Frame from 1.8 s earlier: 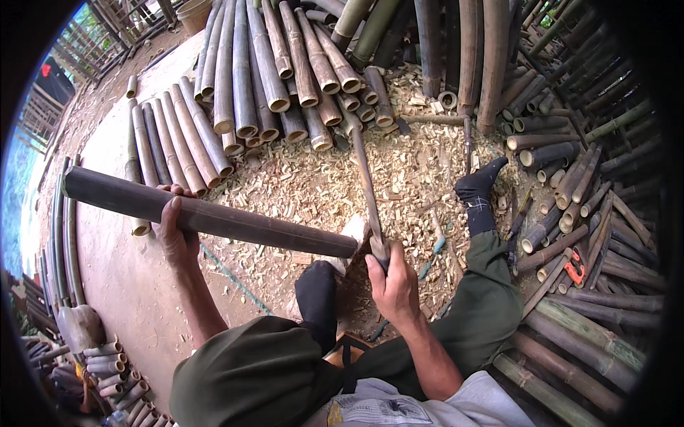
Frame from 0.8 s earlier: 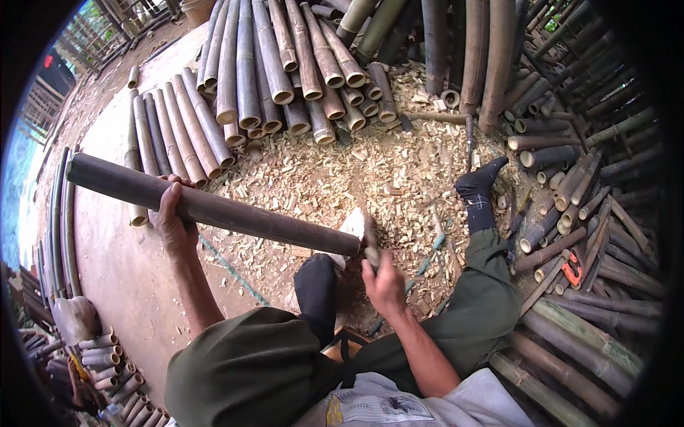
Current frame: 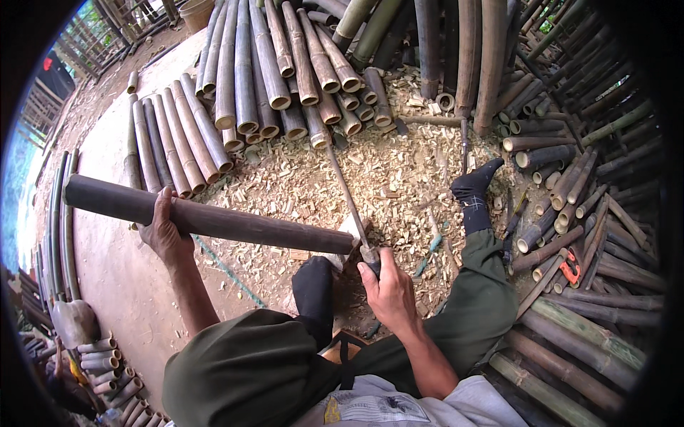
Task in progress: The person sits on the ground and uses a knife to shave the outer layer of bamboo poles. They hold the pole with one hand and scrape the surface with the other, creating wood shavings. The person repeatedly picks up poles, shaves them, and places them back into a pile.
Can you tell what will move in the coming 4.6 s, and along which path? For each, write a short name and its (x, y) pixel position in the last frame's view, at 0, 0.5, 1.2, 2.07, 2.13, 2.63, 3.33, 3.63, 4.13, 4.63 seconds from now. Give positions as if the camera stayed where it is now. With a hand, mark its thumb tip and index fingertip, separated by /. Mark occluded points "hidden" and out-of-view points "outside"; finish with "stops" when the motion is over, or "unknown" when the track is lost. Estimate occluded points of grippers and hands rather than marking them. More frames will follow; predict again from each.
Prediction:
dark bamboo pole: (207, 220) (203, 218) (204, 214) (201, 235) (204, 234) (203, 230) (240, 214) (232, 196) (240, 150) (212, 162)
long knife: (354, 213) (359, 205) (363, 230) (363, 241) (365, 239) (368, 239) (384, 254) stops
left hand: (165, 190)/(159, 192) (168, 195)/(156, 184) (164, 188)/(157, 184) (167, 227)/(154, 192) (167, 239)/(154, 202) (206, 255)/(186, 188) (275, 268)/(267, 180) (270, 251)/(263, 153) (308, 225)/(293, 176) (240, 174)/(236, 175)
right hand: (363, 266)/(375, 259) (361, 258)/(375, 254) (367, 261)/(379, 258) (370, 269)/(379, 266) (372, 264)/(382, 261) (364, 269)/(374, 269) (372, 271)/(397, 243) (371, 273)/(389, 249) (375, 275)/(389, 255) (385, 280)/(393, 266)

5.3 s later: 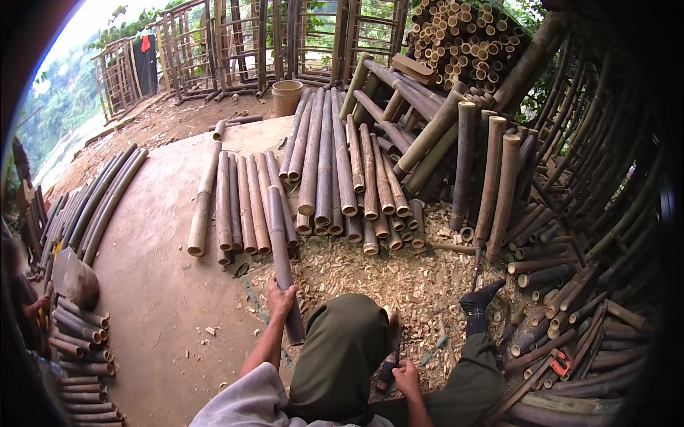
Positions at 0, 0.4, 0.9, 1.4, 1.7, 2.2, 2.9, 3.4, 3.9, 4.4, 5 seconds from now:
dark bamboo pole: (282, 265) (283, 260) (262, 242) (225, 242) (222, 235) (222, 239) (209, 239) (203, 226) (202, 213) (209, 212) (209, 210)
long knife: (395, 344) (392, 345) (393, 357) stops
left hand: (295, 287)/(278, 280) (304, 317)/(281, 311) (297, 303)/(285, 300) (252, 292)/(242, 291) (247, 287)/(238, 286) (247, 286)/(240, 286) (234, 287)/(224, 285) (223, 269)/(213, 267) (215, 255)/(201, 250) (217, 255)/(201, 248) (222, 244)/(207, 241)
right hand: (394, 370)/(400, 363) (391, 370)/(397, 363) (396, 372)/(401, 366) (410, 364)/(414, 356) (491, 347)/(502, 336) (479, 365)/(499, 352) (485, 362)/(504, 361) (484, 362)/(505, 359) stops

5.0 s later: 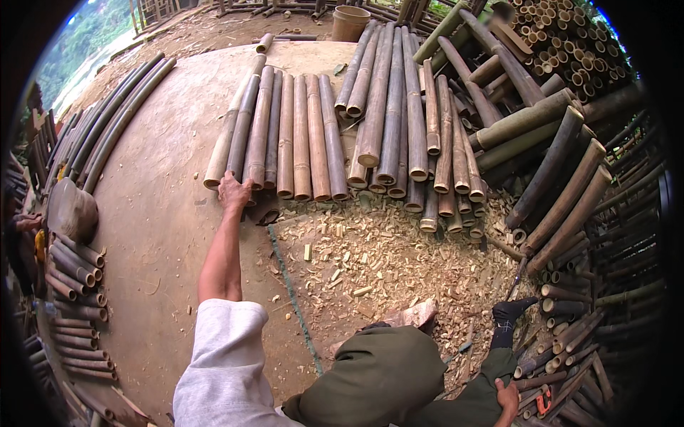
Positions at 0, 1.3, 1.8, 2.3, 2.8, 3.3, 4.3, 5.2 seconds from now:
dark bamboo pole: (239, 137) (241, 152) stops
long knife: (431, 375) (431, 375) (431, 375) (431, 375) (440, 348) (447, 338) (464, 308) (453, 321)
brown bamboo pole: (259, 127) (310, 219) (334, 221) (401, 131) (434, 197) (380, 235) (383, 249) (384, 244)
left hand: (249, 179)/(231, 172) (305, 258)/(318, 230) (331, 224)/(341, 215) (415, 135)/(390, 103) (430, 206)/(402, 180) (352, 188)/(339, 184) (351, 218)/(342, 214) (362, 210)/(346, 202)
right hand: (497, 381)/(514, 381) (493, 381)/(508, 381) (491, 382)/(503, 384) (496, 373)/(507, 370) (399, 359)/(418, 353) (412, 354)/(414, 353) (418, 344)/(425, 345) (414, 347)/(421, 347)

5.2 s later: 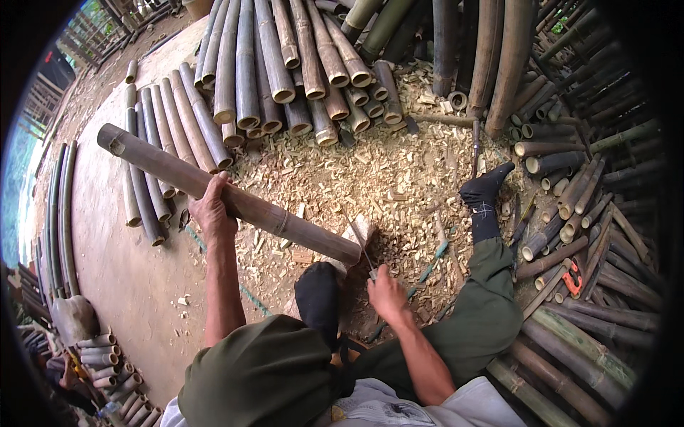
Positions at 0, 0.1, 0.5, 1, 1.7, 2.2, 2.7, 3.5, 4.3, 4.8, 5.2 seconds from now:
long knife: (361, 246) (363, 244) (357, 233) (373, 230) (372, 234) (368, 251) (366, 247) (368, 243) (364, 246) (351, 227) (351, 228)
brown bamboo pole: (232, 200) (232, 199) (227, 202) (224, 212) (222, 208) (228, 209) (222, 207) (223, 213) (215, 214) (214, 228) (211, 225)
left hand: (222, 173)/(211, 174) (223, 173)/(213, 174) (222, 178)/(214, 174) (211, 181)/(197, 184) (214, 192)/(204, 182) (210, 185)/(200, 184) (208, 190)/(203, 183) (200, 193)/(195, 192) (207, 199)/(195, 186) (192, 203)/(187, 200) (199, 205)/(189, 198)

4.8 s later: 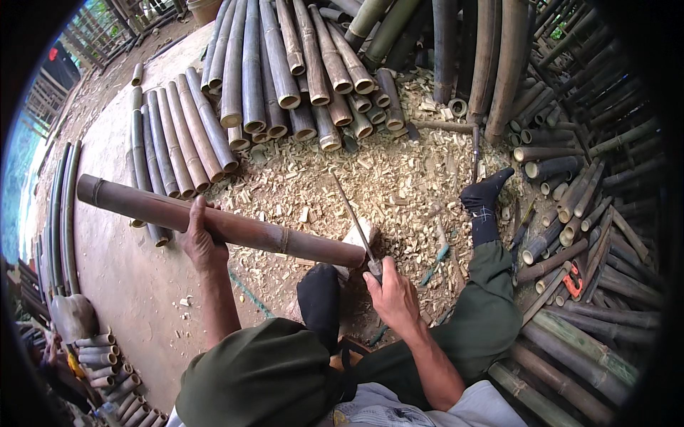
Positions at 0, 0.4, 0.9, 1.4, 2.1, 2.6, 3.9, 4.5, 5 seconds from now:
long knife: (358, 227) (358, 229) (374, 240) (365, 246) (373, 234) (392, 247) (392, 247) (374, 245) (370, 244)
brown bamboo pole: (222, 225) (220, 221) (223, 221) (223, 224) (218, 229) (251, 244) (220, 178) (222, 209) (231, 219)
left hand: (202, 199)/(197, 197) (208, 201)/(198, 194) (210, 211)/(197, 193) (201, 201)/(191, 198) (201, 208)/(188, 204) (218, 241)/(222, 243) (212, 151)/(209, 146) (218, 191)/(212, 187) (219, 195)/(216, 199)
right hand: (371, 276)/(383, 271) (368, 276)/(382, 272) (373, 278)/(386, 274) (369, 277)/(382, 274) (369, 277)/(382, 273) (385, 282)/(392, 280) (383, 283)/(390, 280) (372, 285)/(380, 280) (373, 284)/(382, 275)

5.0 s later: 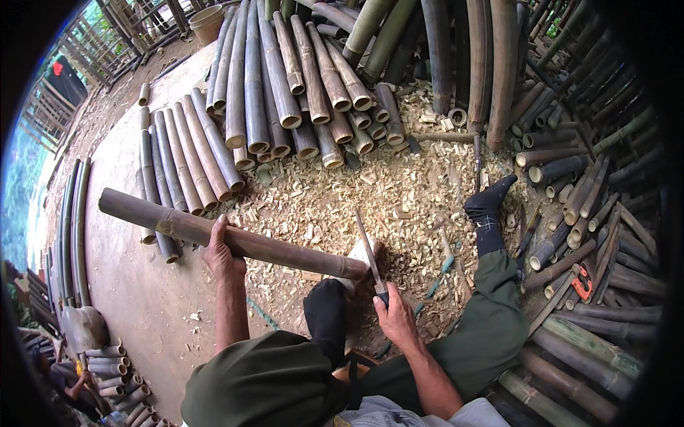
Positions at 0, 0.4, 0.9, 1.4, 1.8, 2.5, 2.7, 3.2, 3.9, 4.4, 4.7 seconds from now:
long knife: (371, 258) (363, 241) (370, 248) (363, 253) (367, 256) (370, 261) (371, 241) (378, 268) (366, 238) (371, 250) (365, 244)
left hand: (223, 216)/(220, 220) (224, 215)/(221, 218) (229, 213)/(220, 208) (225, 215)/(215, 207) (220, 211)/(209, 211) (220, 219)/(214, 206) (211, 212)/(204, 213) (219, 212)/(211, 203) (201, 216)/(200, 216) (210, 211)/(206, 202) (209, 219)/(201, 205)

